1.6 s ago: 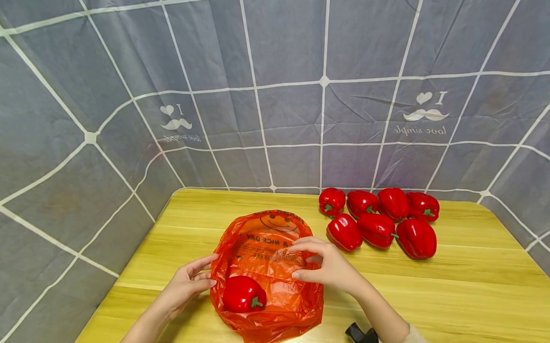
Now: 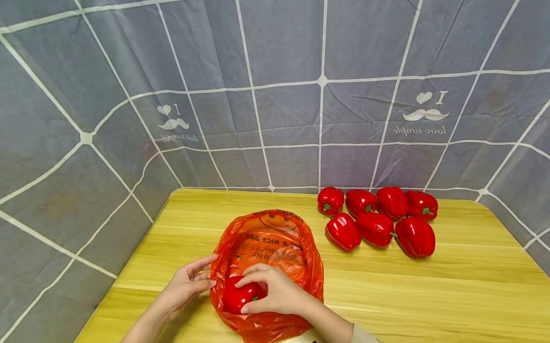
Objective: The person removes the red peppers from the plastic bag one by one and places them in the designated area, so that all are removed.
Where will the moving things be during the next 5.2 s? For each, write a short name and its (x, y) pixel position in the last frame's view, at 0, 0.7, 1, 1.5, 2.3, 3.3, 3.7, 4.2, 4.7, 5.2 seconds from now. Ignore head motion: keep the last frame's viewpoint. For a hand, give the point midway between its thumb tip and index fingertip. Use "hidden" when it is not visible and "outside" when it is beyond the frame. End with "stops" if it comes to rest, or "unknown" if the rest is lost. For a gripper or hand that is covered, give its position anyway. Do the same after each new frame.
red bell pepper: (243, 294) (243, 294) (243, 294) (244, 291) (255, 281) (281, 263) (294, 255) (300, 250) (314, 247) (338, 237)
right hand: (235, 300) (233, 301) (233, 301) (236, 298) (249, 283) (279, 263) (291, 254) (300, 250) (314, 246) (340, 238)

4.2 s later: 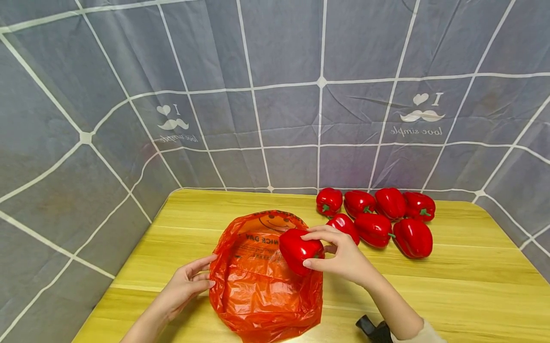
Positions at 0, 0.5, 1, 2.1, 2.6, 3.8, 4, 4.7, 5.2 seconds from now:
red bell pepper: (300, 251) (313, 247) (337, 237) (389, 232) (412, 232) (444, 234) (450, 235) (462, 241) (456, 246)
right hand: (300, 250) (314, 246) (340, 238) (394, 231) (416, 231) (449, 230) (455, 232) (465, 236) (457, 240)

